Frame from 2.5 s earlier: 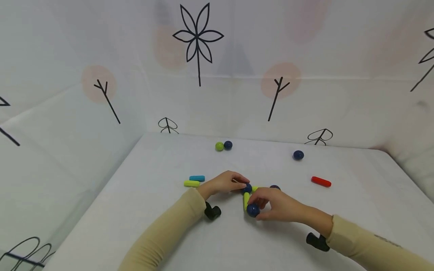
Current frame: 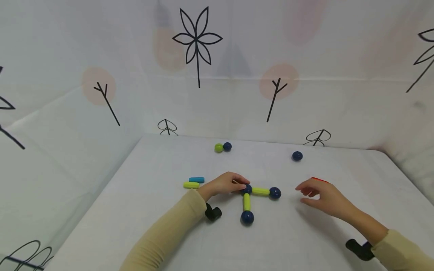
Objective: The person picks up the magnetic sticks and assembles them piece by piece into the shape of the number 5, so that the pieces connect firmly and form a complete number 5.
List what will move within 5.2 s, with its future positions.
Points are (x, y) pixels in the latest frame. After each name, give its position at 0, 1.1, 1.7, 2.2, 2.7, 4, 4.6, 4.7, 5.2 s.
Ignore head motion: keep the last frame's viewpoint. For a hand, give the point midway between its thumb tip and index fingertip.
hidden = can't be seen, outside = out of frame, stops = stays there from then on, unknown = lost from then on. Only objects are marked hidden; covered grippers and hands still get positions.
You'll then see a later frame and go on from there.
red magnetic stick: (320, 179) (320, 181) (314, 188) (301, 195) (287, 202) (264, 219) stops
left hand: (254, 186) (254, 185) (254, 186) (254, 185) (254, 185) (254, 186) (256, 187) (258, 192) (252, 212)
right hand: (306, 197) (326, 182) (321, 190) (306, 197) (292, 204) (267, 221) stops

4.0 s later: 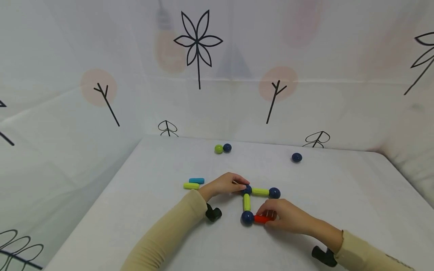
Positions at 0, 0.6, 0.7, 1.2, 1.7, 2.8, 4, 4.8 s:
dark blue magnetic ball: (296, 157) (296, 157) (296, 157) (296, 157) (296, 157) (297, 158) (294, 188) (283, 217)
left hand: (254, 186) (256, 188) (257, 193) (252, 213) stops
right hand: (267, 222) (266, 222) (266, 222) (267, 222) (288, 188) (304, 159) (298, 189) (288, 219)

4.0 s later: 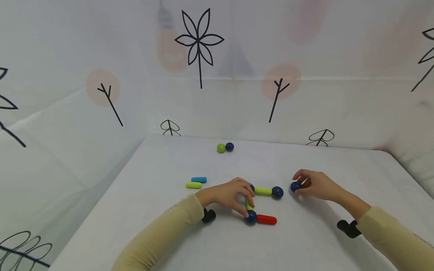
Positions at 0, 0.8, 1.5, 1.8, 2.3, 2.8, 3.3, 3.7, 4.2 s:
dark blue magnetic ball: (296, 187) (285, 216) (284, 221) stops
left hand: (256, 213) (256, 213) (255, 212) (256, 211) (240, 199) (211, 189) (197, 186) (197, 188) (203, 191)
right hand: (301, 188) (291, 219) (286, 224) (283, 224) (284, 223) (286, 221) unknown

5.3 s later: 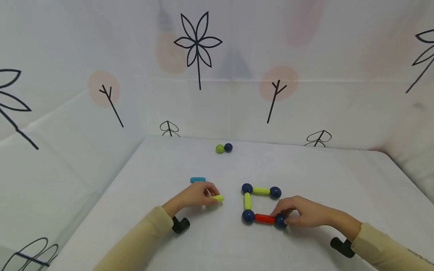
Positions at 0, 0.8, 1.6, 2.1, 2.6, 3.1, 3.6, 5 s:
yellow-green magnetic stick: (216, 199) (246, 214) (261, 223) (272, 235) (276, 234) (277, 233) (280, 230) (280, 230)
left hand: (225, 201) (256, 217) (272, 228) (281, 239) (285, 239) (283, 235) (263, 212) (230, 156)
right hand: (284, 220) (282, 222) (276, 215) (278, 212) stops

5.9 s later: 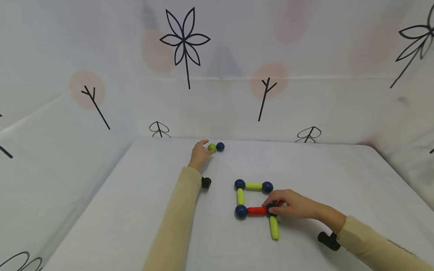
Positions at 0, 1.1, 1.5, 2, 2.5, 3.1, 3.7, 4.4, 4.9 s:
green magnetic ball: (212, 148) (224, 156) (239, 176) (259, 213) (274, 242) (274, 248) (280, 249) stops
left hand: (217, 146) (231, 156) (245, 177) (264, 214) (279, 242) (280, 248) (290, 253) stops

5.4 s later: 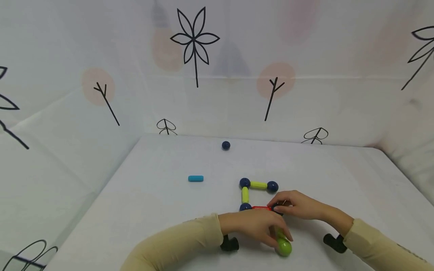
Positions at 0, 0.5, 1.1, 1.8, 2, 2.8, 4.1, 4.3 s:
light blue magnetic stick: (196, 178) (196, 178) (196, 178) (196, 178) (197, 178) (220, 193) (268, 247) (269, 247)
left hand: (290, 244) (256, 196) (215, 179) (205, 180) (204, 180) (225, 194) (274, 247) (275, 249)

